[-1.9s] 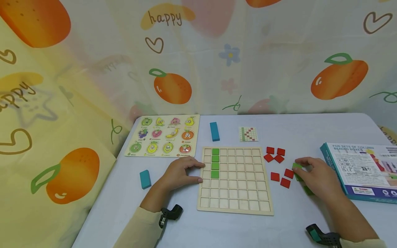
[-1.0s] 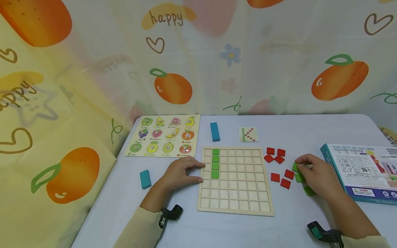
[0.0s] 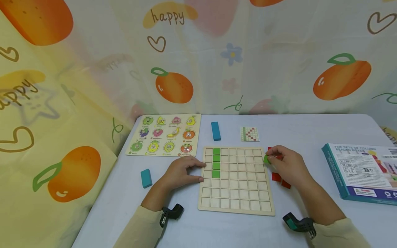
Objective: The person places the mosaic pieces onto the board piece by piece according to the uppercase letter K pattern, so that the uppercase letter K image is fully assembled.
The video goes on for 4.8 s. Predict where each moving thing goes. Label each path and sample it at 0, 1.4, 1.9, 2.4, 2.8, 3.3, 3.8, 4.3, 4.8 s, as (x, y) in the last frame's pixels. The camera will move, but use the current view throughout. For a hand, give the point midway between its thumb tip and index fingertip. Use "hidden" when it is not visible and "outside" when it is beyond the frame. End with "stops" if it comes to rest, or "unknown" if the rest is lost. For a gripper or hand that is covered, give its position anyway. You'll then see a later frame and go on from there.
green square mosaic tile: (267, 160) (224, 175) (215, 181) stops
right hand: (263, 155) (219, 171) (210, 177) (209, 182) (210, 183) (213, 182) (230, 176) (256, 173) (285, 170)

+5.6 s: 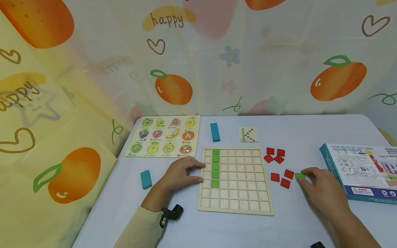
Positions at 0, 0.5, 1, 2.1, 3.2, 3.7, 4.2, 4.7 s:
green square mosaic tile: (300, 177) (299, 178) (289, 175) (243, 181) (214, 192) stops
right hand: (296, 176) (298, 174) (288, 172) (242, 177) (212, 190) (212, 193) (214, 191) (239, 183)

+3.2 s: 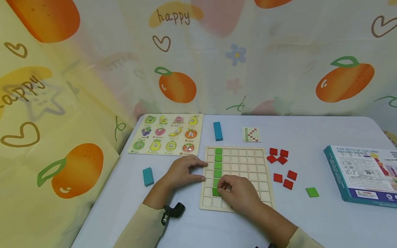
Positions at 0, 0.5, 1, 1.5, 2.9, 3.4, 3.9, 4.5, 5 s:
green square mosaic tile: (312, 192) (312, 192) (312, 192) (312, 192) (312, 192) (312, 193) (307, 197) (292, 191) (267, 184)
right hand: (215, 189) (214, 192) (217, 190) (241, 183) (304, 188) (303, 190) (302, 191) (287, 186) (262, 180)

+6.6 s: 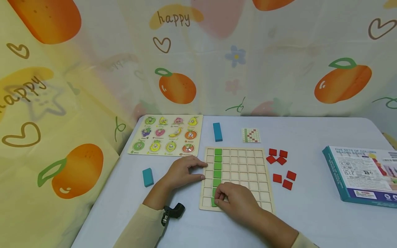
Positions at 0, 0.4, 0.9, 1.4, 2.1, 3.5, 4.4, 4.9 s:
red square mosaic tile: (287, 185) (287, 185) (287, 185) (287, 185) hidden (288, 185) (268, 161) (253, 153)
right hand: (212, 200) (212, 201) (212, 201) (231, 191) (264, 182) (283, 183) (264, 159) (250, 150)

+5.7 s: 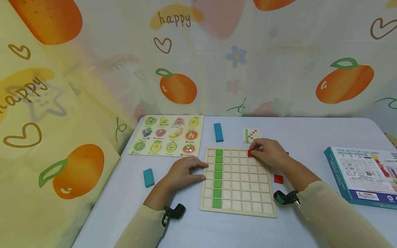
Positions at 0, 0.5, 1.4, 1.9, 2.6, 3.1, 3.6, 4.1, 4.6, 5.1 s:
red square mosaic tile: (292, 176) (292, 176) (292, 176) (292, 176) (292, 176) (293, 175) (284, 167) (270, 158) (253, 157) (243, 159)
right hand: (247, 151) (246, 153) (261, 154) (281, 168) (288, 178) (290, 173) (281, 164) (266, 156) (251, 154) (240, 155)

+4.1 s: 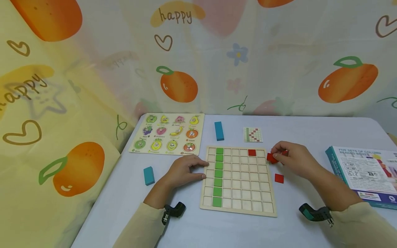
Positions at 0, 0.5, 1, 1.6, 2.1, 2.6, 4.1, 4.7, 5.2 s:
red square mosaic tile: (271, 158) (254, 156) (244, 158) stops
right hand: (267, 155) (252, 154) (241, 154) (240, 158) (240, 158) (249, 159) (275, 177) (273, 179) (272, 175)

